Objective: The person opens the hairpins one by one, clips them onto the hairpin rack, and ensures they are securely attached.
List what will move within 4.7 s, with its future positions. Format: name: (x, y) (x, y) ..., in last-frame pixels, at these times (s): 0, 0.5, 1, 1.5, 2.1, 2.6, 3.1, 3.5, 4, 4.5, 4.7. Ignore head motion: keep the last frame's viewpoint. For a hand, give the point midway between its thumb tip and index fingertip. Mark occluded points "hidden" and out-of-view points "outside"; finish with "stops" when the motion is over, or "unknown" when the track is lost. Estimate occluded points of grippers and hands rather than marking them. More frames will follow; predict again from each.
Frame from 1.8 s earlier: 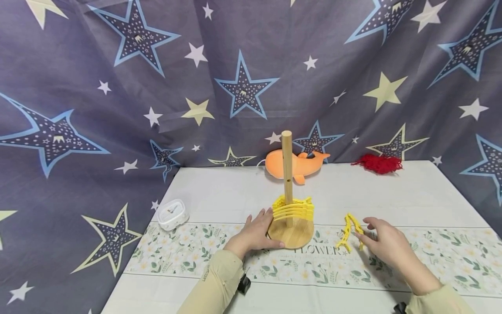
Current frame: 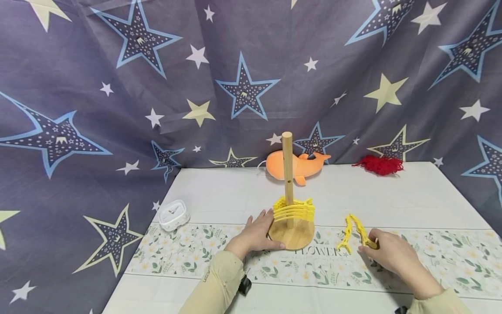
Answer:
yellow hair clip: (360, 229) (362, 221) (360, 207) (348, 199) (336, 196) (325, 198) (319, 199) (312, 197) (305, 197) (299, 196) (298, 196)
right hand: (358, 246) (362, 233) (363, 221) (354, 210) (346, 204) (338, 203) (333, 202) (325, 200) (314, 199) (308, 199) (306, 199)

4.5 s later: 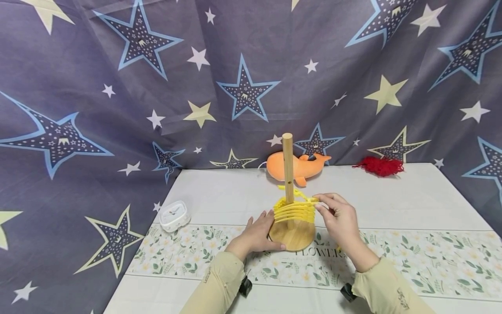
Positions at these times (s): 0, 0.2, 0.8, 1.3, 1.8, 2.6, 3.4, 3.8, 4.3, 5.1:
yellow hair clip: (345, 241) (345, 241) (345, 241) (345, 241) (345, 241) (345, 241) (346, 234) (347, 231) (348, 230) (346, 225)
right hand: (309, 199) (306, 200) (305, 199) (313, 196) (331, 205) (341, 238) (339, 250) (341, 248) (343, 246) (347, 235)

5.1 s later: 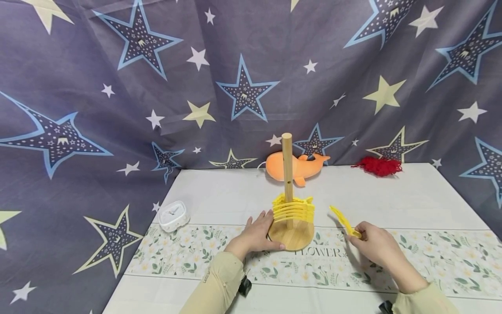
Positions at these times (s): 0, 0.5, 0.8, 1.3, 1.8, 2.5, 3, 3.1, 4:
yellow hair clip: (345, 222) (344, 212) (345, 204) (346, 195) (336, 196) (323, 196) (309, 193) (305, 193) (298, 195)
right hand: (346, 234) (348, 222) (353, 213) (356, 202) (349, 199) (337, 198) (319, 195) (316, 195) (304, 195)

